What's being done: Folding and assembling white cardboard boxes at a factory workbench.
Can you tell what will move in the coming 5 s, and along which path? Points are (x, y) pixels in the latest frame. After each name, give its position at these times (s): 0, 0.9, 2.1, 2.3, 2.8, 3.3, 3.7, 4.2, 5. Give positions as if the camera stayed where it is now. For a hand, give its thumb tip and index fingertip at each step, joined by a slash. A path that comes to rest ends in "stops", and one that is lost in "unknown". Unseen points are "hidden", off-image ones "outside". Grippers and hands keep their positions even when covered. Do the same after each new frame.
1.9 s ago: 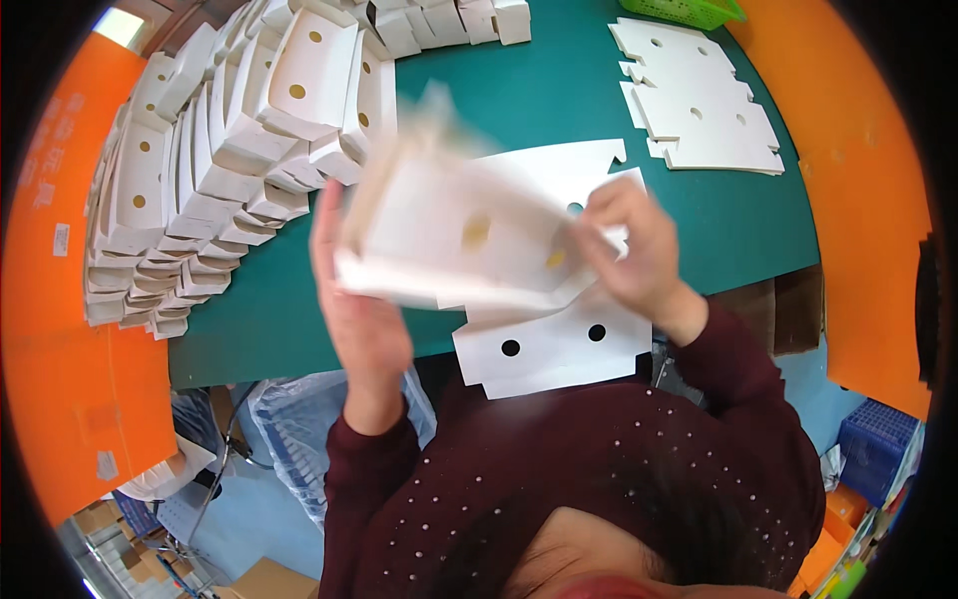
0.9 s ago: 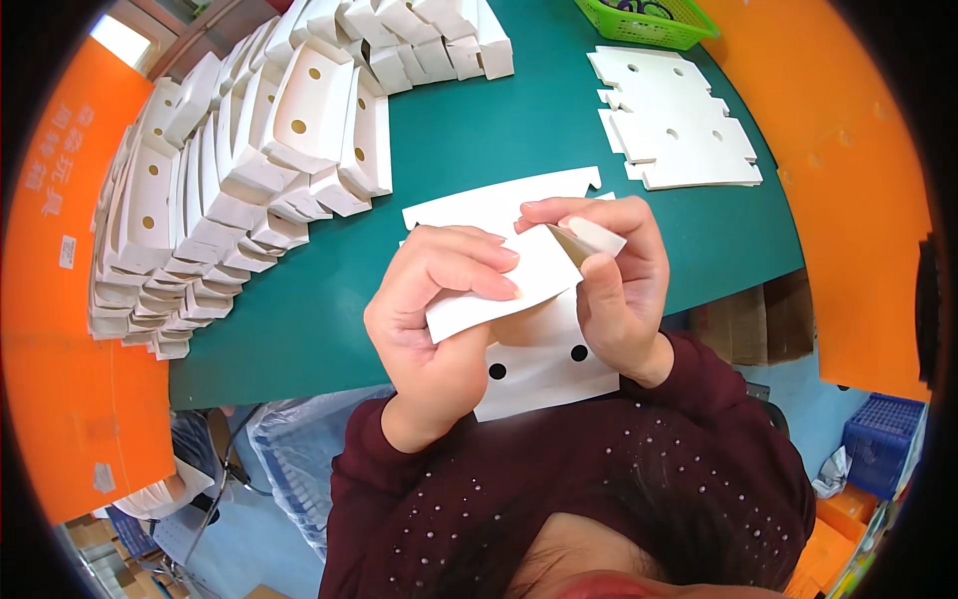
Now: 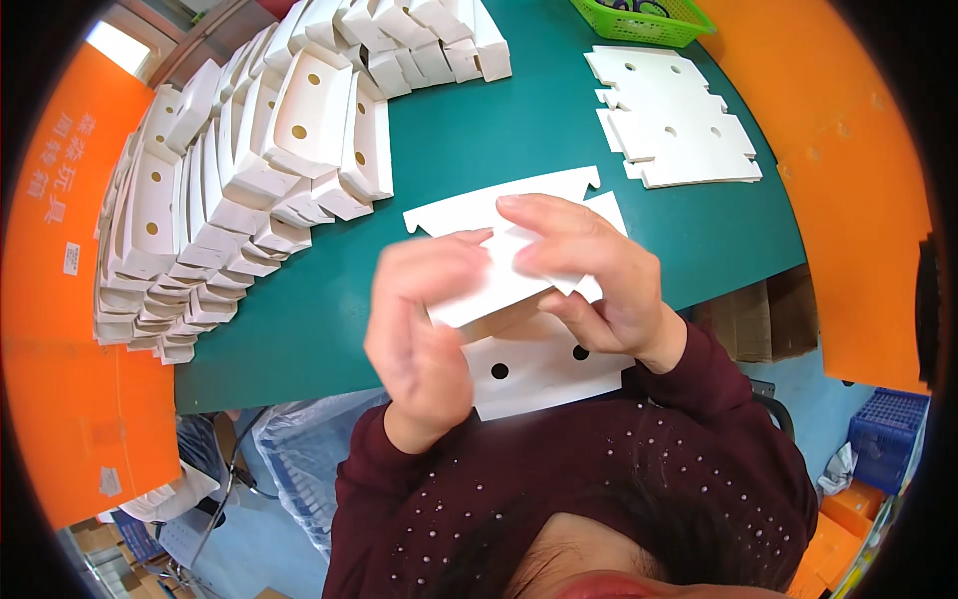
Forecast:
white cardboard box with round holes: (506, 288) (510, 295) (517, 298) (509, 294) (498, 302) (503, 290) (492, 263) (520, 284) (186, 168)
left hand: (457, 317)/(471, 261) (528, 290)/(495, 274) (534, 311)/(508, 269) (540, 316)/(500, 260) (512, 369)/(483, 319) (518, 350)/(492, 293) (498, 292)/(484, 252) (530, 315)/(536, 258) (162, 235)/(131, 223)
right hand: (541, 304)/(535, 268) (583, 270)/(563, 275) (536, 317)/(560, 302) (531, 315)/(554, 298) (514, 287)/(509, 263) (509, 299)/(493, 275) (496, 290)/(486, 262) (525, 345)/(517, 226) (543, 331)/(509, 261)

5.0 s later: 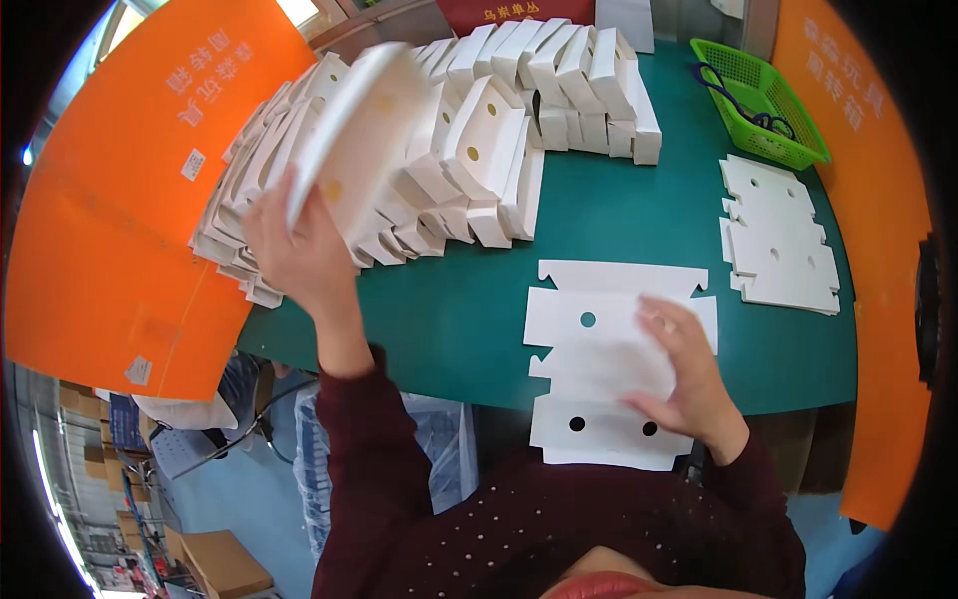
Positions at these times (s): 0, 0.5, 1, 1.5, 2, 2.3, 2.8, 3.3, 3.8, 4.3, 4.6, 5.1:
white cardboard box with round holes: (359, 142) (328, 138) stops
white cardboard box with round holes: (617, 356) (622, 361) (612, 340) (617, 408) (616, 409) (615, 410) (621, 395) (612, 308) (600, 313) (598, 318) (606, 309) (630, 320)
left hand: (321, 192)/(296, 167) (352, 161)/(313, 133) (560, 419)/(587, 398) (570, 405)/(564, 364) (600, 368)/(581, 369) (599, 365)/(581, 364) (626, 350)/(618, 346) (610, 304)/(546, 206) (605, 280)/(553, 207) (588, 291)/(572, 295) (593, 284)/(595, 243) (600, 310)/(609, 315)
right hand: (628, 399)/(625, 331) (646, 460)/(613, 411) (677, 389)/(679, 380) (628, 396)/(641, 400) (638, 380)/(654, 354) (641, 381)/(647, 370) (654, 371)/(657, 371) (671, 338)/(674, 329) (655, 342)/(660, 340) (654, 342)/(659, 343) (649, 342)/(662, 321) (681, 329)/(683, 294)

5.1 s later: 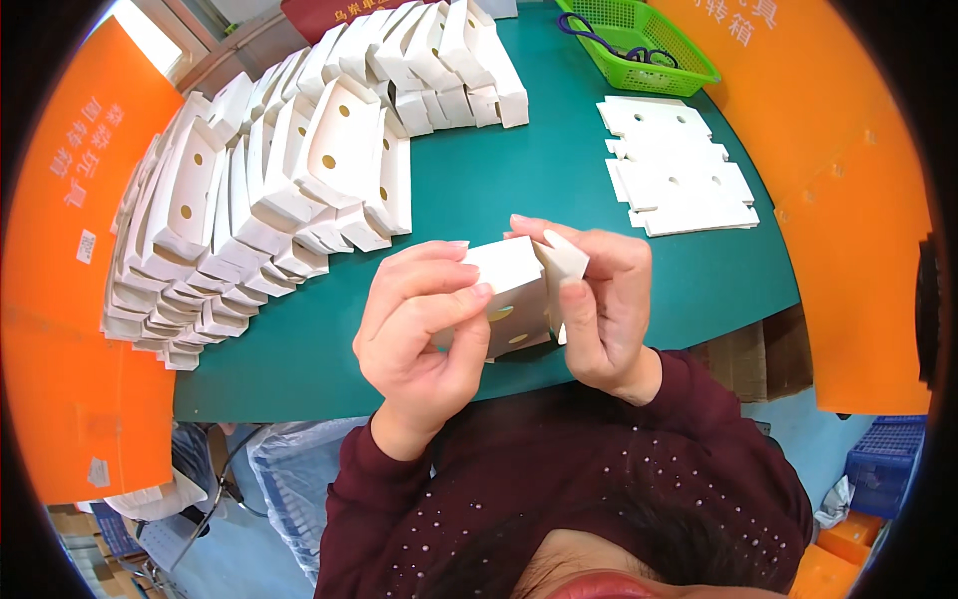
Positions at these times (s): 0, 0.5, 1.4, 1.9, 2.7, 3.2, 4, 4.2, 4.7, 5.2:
white cardboard box with round holes: (509, 292) (505, 295) (504, 298) (478, 293) (497, 297) (504, 306) (506, 312) (507, 314) (508, 311) (528, 289)
left hand: (475, 289)/(481, 293) (478, 290)/(478, 283) (476, 311)/(490, 307) (429, 290)/(402, 244) (462, 327)/(454, 284) (491, 356)/(475, 323) (477, 381)/(470, 353) (479, 380)/(473, 355) (483, 346)/(480, 331) (539, 351)/(404, 246)
right hand: (569, 286)/(563, 248) (564, 287)/(536, 272) (534, 300)/(503, 259) (527, 277)/(504, 260) (544, 296)/(536, 255) (509, 318)/(511, 282) (503, 317)/(514, 285) (508, 319)/(516, 290) (513, 346)/(511, 290) (591, 280)/(565, 212)

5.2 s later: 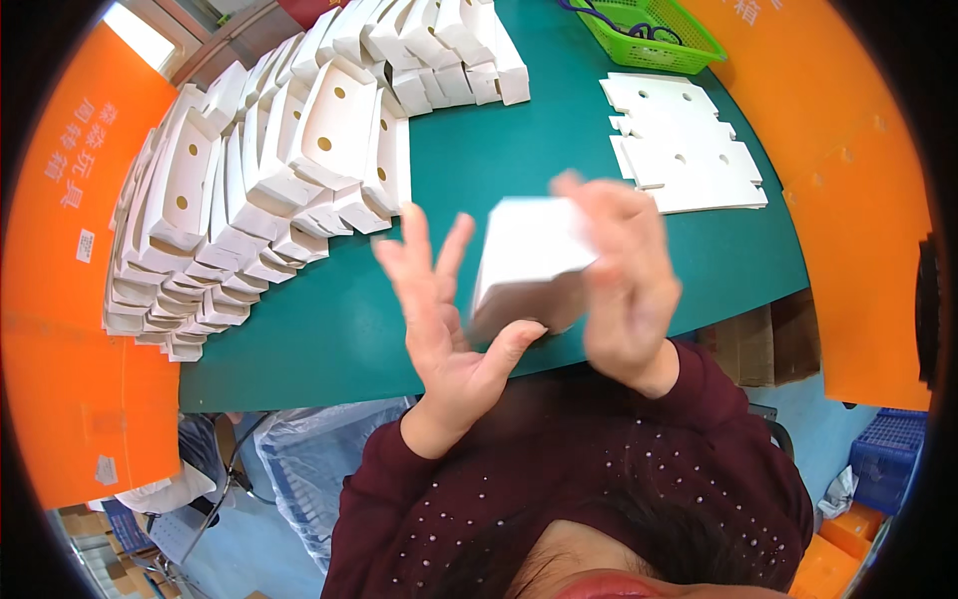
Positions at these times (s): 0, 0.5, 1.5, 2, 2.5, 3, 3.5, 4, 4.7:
white cardboard box with round holes: (531, 267) (469, 257) (495, 293) (503, 293) (504, 298) (510, 295) (496, 293) (497, 272) (512, 289)
left hand: (544, 332)/(402, 225) (421, 261)/(399, 204) (471, 280)/(432, 222) (505, 293)/(471, 264) (521, 298)/(488, 279) (517, 290)/(489, 276) (510, 295)/(473, 262) (477, 318)/(413, 267) (519, 337)/(510, 304)
right hand: (598, 258)/(569, 186) (615, 251)/(652, 187) (545, 282)/(554, 243) (560, 281)/(564, 247) (568, 279)/(560, 271) (554, 285)/(547, 267) (544, 296)/(551, 283) (522, 278)/(539, 258) (516, 299)/(507, 267)

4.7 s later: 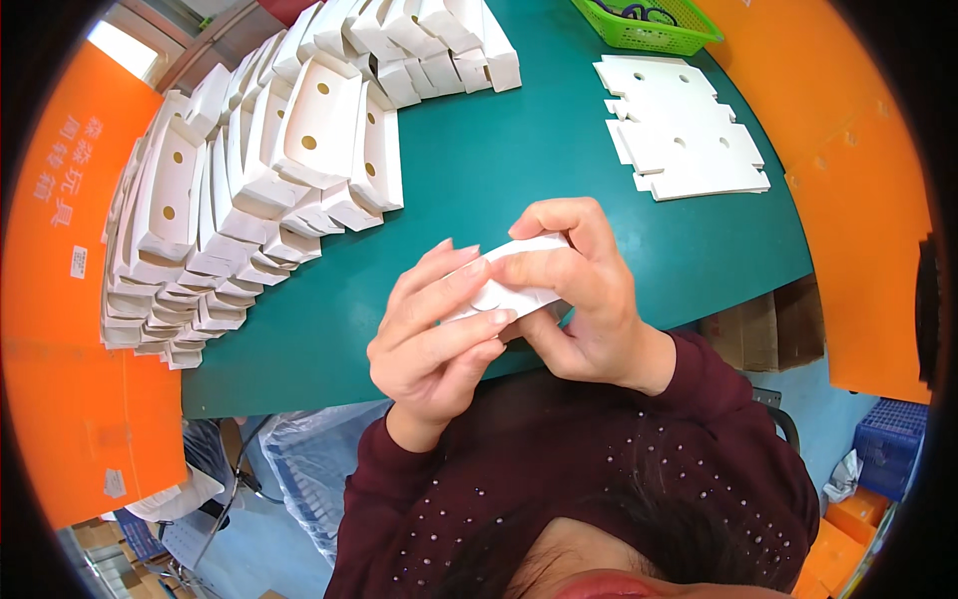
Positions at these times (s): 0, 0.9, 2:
left hand: (515, 340)/(504, 305) (475, 279)/(484, 247) (458, 368)/(443, 302)
right hand: (511, 298)/(499, 268) (562, 234)/(559, 202) (563, 305)/(573, 297)

